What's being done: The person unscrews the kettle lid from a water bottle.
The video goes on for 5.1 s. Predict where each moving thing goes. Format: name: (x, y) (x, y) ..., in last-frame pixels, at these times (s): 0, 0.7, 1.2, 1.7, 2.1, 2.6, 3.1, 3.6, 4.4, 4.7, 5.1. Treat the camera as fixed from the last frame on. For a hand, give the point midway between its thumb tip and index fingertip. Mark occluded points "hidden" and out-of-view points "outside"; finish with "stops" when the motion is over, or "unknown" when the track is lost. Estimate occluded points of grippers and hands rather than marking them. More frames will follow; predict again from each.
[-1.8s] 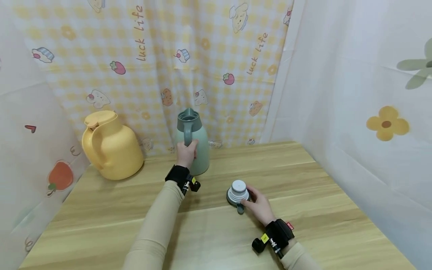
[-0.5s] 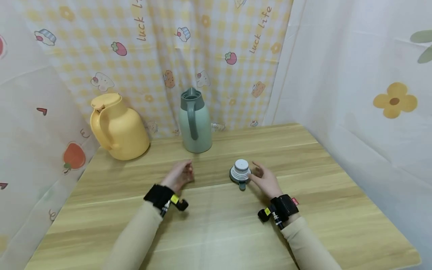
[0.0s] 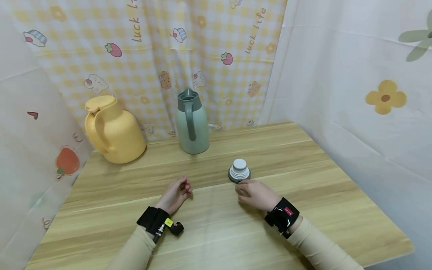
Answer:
yellow kettle: (116, 132) (116, 132) (116, 132) (116, 132) (116, 132) (116, 132) (116, 132) (117, 132) (125, 142) (132, 151) (162, 167)
yellow and white kettle lid: (101, 103) (101, 103) (101, 103) (101, 103) (101, 103) (101, 103) (101, 103) (100, 104) (110, 112) (119, 118) (152, 133)
green and white kettle lid: (239, 171) (234, 157) (227, 143) (223, 137) (227, 137) stops
right hand: (235, 193) (230, 178) (227, 163) (224, 156) (221, 168) (228, 175) stops

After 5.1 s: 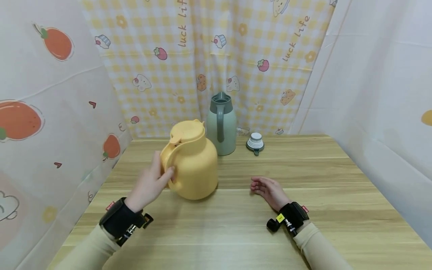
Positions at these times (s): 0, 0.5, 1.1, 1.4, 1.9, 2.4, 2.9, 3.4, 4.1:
yellow kettle: (192, 163) (228, 169) (231, 170) (230, 171) stops
yellow and white kettle lid: (187, 131) (228, 136) (230, 135) (228, 137) (228, 137) (227, 141) (229, 140) stops
left hand: (167, 166) (204, 170) (208, 169) (208, 169) (209, 167) (200, 165) stops

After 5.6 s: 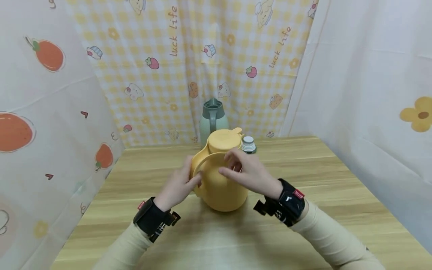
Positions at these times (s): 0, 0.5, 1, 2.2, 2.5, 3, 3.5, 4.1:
yellow kettle: (221, 173) (228, 167) (231, 161) (234, 162) stops
yellow and white kettle lid: (224, 140) (228, 134) (231, 132) (234, 132) stops
left hand: (199, 170) (228, 177) (254, 181) (233, 134) (237, 132) (237, 131) (237, 126) (233, 131)
right hand: (220, 166) (232, 163) (237, 159) (243, 162) (242, 163) stops

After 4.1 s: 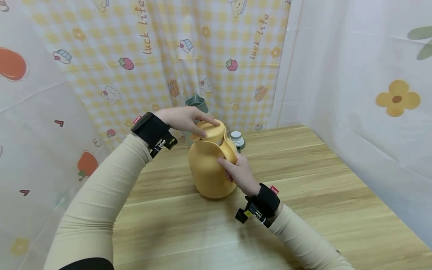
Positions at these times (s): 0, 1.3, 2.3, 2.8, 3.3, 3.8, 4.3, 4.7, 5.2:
yellow kettle: (213, 162) (213, 162) (208, 167) (207, 168) (207, 166) (203, 167) (190, 167) (187, 168) (183, 169)
yellow and white kettle lid: (212, 131) (209, 131) (203, 132) (202, 132) (233, 116) (250, 163) (250, 173) (251, 178) (248, 175)
left hand: (210, 130) (203, 161) (208, 176) (198, 178) (197, 177) (191, 177) (177, 179) (175, 181) (174, 182)
right hand: (218, 163) (209, 118) (194, 133) (194, 131) (232, 110) (252, 163) (252, 171) stops

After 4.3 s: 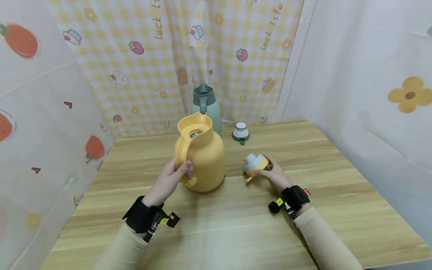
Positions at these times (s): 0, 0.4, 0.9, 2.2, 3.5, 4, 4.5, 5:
yellow kettle: (200, 154) (197, 155) (194, 156) (190, 156) (176, 160) (143, 165) (120, 164) (120, 162)
left hand: (187, 166) (185, 167) (184, 168) (186, 172) (164, 176) (128, 178) (100, 179) (96, 181)
right hand: (258, 163) (260, 168) (257, 166) (253, 171) stops

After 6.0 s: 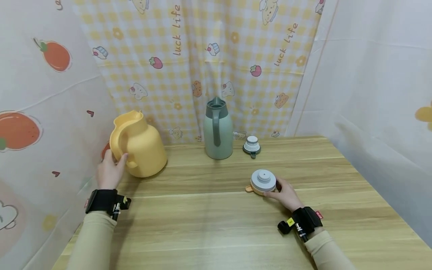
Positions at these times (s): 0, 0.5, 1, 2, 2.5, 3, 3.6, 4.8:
yellow and white kettle lid: (263, 181) (263, 181) (263, 181) (263, 178) (262, 178) (258, 180) (226, 185) (186, 164)
left hand: (116, 155) (118, 149) (121, 155) (251, 197) (254, 198) (249, 202) (218, 210) (186, 184)

